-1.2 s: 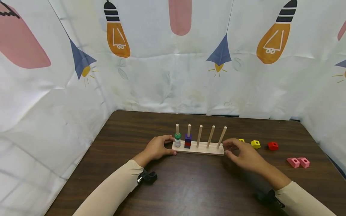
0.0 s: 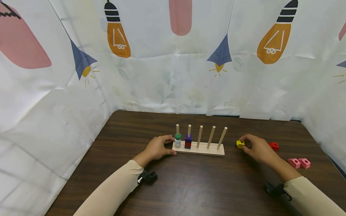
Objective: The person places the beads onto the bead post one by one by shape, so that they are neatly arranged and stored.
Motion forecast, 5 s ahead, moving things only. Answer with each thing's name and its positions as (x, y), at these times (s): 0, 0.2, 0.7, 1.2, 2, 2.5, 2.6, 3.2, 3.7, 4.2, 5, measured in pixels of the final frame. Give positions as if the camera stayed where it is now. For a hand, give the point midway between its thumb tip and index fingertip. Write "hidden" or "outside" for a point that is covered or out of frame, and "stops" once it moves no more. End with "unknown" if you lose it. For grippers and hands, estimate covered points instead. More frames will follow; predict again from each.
yellow pentagon bead: (240, 144) (239, 144) (239, 133) (235, 122) (215, 121) (205, 123) (203, 124) (200, 126) (200, 129) (200, 131) (199, 139)
right hand: (238, 146) (237, 145) (238, 134) (234, 123) (214, 123) (202, 125) (201, 125) (197, 127) (197, 130) (197, 131) (198, 135)

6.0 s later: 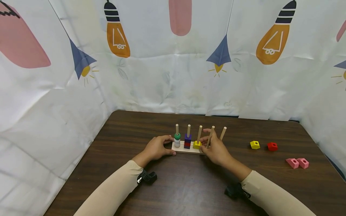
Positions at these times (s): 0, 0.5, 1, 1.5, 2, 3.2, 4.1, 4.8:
yellow pentagon bead: (255, 145) (255, 145) (255, 145) (255, 145) (255, 145) (249, 141) (242, 128) (229, 122)
right hand: (197, 139) (200, 142) (213, 152) (238, 148) (254, 144) (248, 142) (242, 129) (228, 123)

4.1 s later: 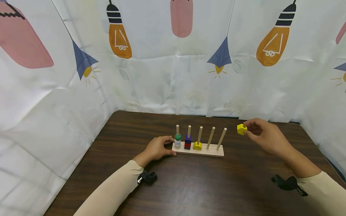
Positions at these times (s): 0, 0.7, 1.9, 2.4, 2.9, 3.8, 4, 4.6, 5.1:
yellow pentagon bead: (242, 129) (229, 123) (207, 123) (202, 124) (201, 126) (200, 132) (200, 134) (198, 141) (198, 141)
right hand: (242, 130) (228, 124) (206, 125) (201, 126) (198, 128) (197, 133) (198, 132) (197, 138) (197, 140)

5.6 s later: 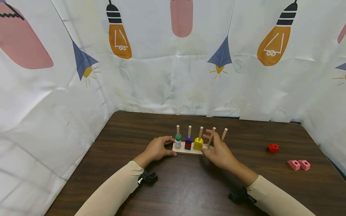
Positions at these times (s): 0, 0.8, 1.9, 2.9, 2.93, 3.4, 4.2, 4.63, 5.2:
red pentagon bead: (274, 148) (274, 148) (274, 148) (269, 145) (268, 144) (257, 139) (243, 125) (235, 122) (225, 121)
right hand: (200, 141) (217, 152) (262, 142) (264, 146) (263, 146) (251, 139) (239, 127) (230, 123) (220, 123)

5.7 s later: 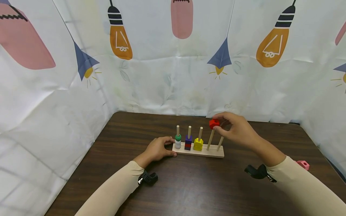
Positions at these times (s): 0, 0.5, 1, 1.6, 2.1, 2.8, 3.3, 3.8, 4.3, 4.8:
red pentagon bead: (214, 124) (206, 124) (203, 124) (201, 131) (200, 133) (200, 138) stops
right hand: (210, 125) (200, 125) (197, 126) (195, 132) (195, 133) (198, 135) (200, 136) (210, 146) (244, 147) (279, 152)

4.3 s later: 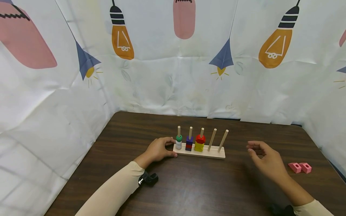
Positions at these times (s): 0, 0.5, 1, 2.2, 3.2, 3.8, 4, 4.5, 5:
pink triangular bead: (295, 167) (295, 167) (295, 167) (261, 149) (244, 132) (234, 127) (231, 126) (222, 127) (217, 128)
right hand: (246, 149) (281, 153) (297, 163) (257, 152) (242, 136) (232, 130) (228, 129) (220, 130) (214, 130)

